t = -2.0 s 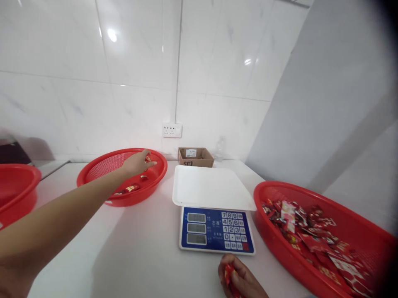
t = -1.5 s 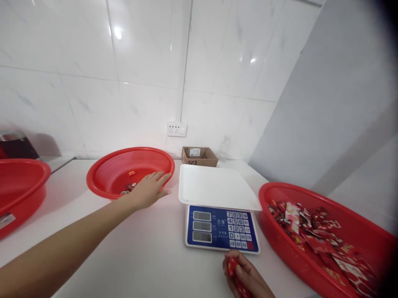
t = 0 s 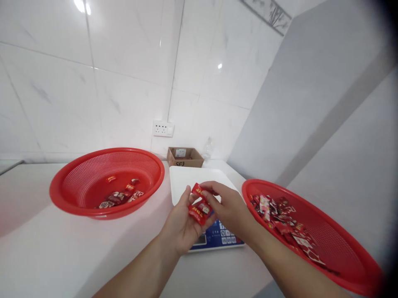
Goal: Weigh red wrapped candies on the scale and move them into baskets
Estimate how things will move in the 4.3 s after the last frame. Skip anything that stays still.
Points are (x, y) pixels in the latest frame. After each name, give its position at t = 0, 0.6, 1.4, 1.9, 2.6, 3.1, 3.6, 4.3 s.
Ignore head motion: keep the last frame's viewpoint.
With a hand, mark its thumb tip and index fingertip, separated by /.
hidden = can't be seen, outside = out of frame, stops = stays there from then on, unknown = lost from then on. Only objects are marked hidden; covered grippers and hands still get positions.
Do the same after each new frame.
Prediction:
small orange-red candy: (198, 190) (202, 178) stops
small dark red candy: (203, 207) (196, 196) (204, 185) stops
red candy with gold lettering: (198, 215) (192, 205) (188, 204) (194, 204) (216, 174) (214, 180) (213, 186) (213, 186)
left hand: (194, 186)/(204, 190) (191, 194)/(189, 184) (190, 198)/(186, 184) (195, 188)/(201, 187) (184, 179)/(193, 178) (180, 178)/(189, 176) (183, 180)/(192, 177) (188, 187)/(197, 183)
right hand: (206, 192)/(199, 191) (205, 187)/(200, 184) (213, 187)/(209, 181) (200, 205)/(193, 203) (217, 177)/(217, 175) (208, 186)/(206, 177) unknown

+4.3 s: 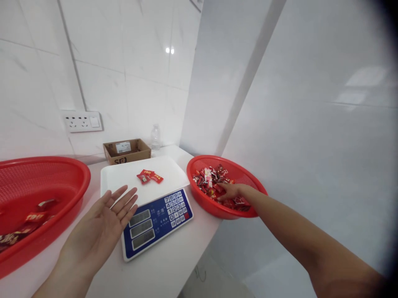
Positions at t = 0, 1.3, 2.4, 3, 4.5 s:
red candy packet with black print: hidden hidden (201, 161) (128, 188) (166, 172)
maroon candy packet: hidden hidden (191, 159) (108, 202) (91, 196)
left hand: (113, 194)/(127, 184) (118, 197)/(128, 186) (125, 197)/(133, 189) (107, 192)/(115, 185) (105, 189)/(110, 190)
right hand: (219, 202)/(217, 184) (199, 191)/(193, 182) (193, 168)/(193, 167) (121, 196)/(126, 187) (168, 173)/(167, 166)

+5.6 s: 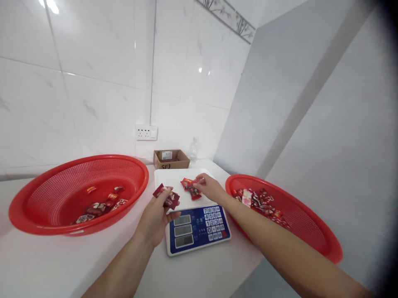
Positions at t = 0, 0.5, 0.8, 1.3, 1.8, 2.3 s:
maroon candy packet: (167, 196) (174, 198) (183, 203) (194, 169) (186, 175) (190, 178)
small red and white candy: hidden hidden (189, 218) (169, 190) (174, 191) (209, 188)
left hand: (170, 189)/(171, 188) (179, 191)/(180, 189) (194, 205)/(191, 213) (172, 193)/(171, 180) (177, 190)/(173, 179) (194, 206)/(184, 184)
right hand: (194, 184)/(195, 180) (193, 188)/(187, 189) (184, 199)/(181, 198) (200, 168)/(199, 168) (189, 172)/(187, 174) (210, 188)/(209, 183)

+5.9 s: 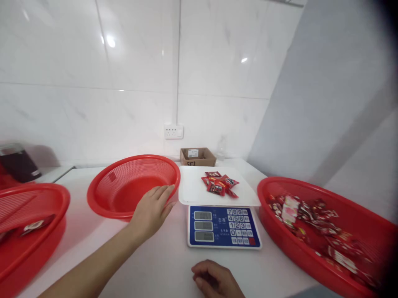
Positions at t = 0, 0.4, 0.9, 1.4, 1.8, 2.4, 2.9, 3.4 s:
red candy packet with black print: (229, 182) (229, 182) (221, 181) (188, 152) (151, 175) stops
red candy packet with dark label: (217, 189) (217, 189) (199, 173) (178, 153) (117, 198) stops
left hand: (173, 202)/(175, 187) (204, 211)/(210, 199) (188, 195)/(192, 185) (188, 203)/(193, 188) (184, 205)/(189, 191) (184, 205)/(188, 191) (179, 202)/(184, 188) (160, 200)/(179, 186)
right hand: (197, 277)/(192, 274) (223, 188)/(225, 177) (216, 183)/(217, 178) (179, 153)/(181, 156) (210, 182)/(208, 173) (198, 180)/(201, 177) (167, 159)/(170, 151) (211, 175)/(208, 173)

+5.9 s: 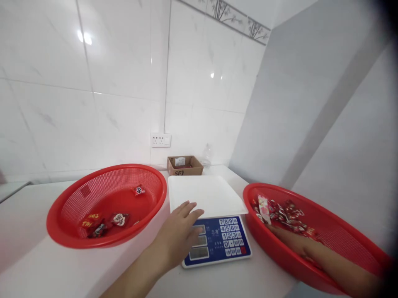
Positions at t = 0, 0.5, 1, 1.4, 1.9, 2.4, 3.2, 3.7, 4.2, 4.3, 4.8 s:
red candy packet with white logo: hidden hidden (289, 206) (241, 185) (188, 199) (195, 199) (208, 199) stops
small red candy with gold print: hidden hidden hidden hidden hidden hidden (187, 204) (190, 206) (191, 205) (194, 207) (220, 197)
left hand: (198, 227)/(205, 212) (197, 226)/(204, 212) (197, 225)/(203, 210) (205, 219)/(200, 199) (182, 191)/(190, 194) (201, 214)/(202, 205) (184, 197)/(183, 191) (185, 200)/(185, 192) (186, 200)/(186, 191) (189, 202)/(189, 193) (182, 199)/(182, 191)

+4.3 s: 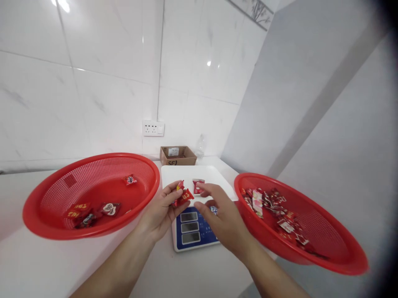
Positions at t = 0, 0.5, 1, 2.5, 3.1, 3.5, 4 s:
red candy packet with white logo: (199, 186) (199, 186) (192, 177) (191, 176) (187, 175) (171, 184) (186, 177)
small red candy with gold print: (186, 196) (211, 187) hidden (210, 185) hidden hidden hidden
red and yellow candy: (179, 188) (173, 185) (177, 188) (202, 182) hidden hidden hidden
dark red candy with white lettering: hidden (177, 192) (181, 195) (209, 170) (209, 175) (209, 175) hidden
left hand: (182, 191)/(182, 182) (175, 188)/(174, 181) (179, 192)/(178, 182) (184, 195)/(173, 178) (185, 194)/(177, 179) (175, 182)/(176, 177) (170, 184)/(165, 175)
right hand: (198, 209)/(194, 193) (211, 186)/(209, 179) (194, 181)/(192, 175) (211, 170)/(209, 164) (189, 179)/(187, 175) (181, 180)/(175, 179) (193, 175)/(193, 182)

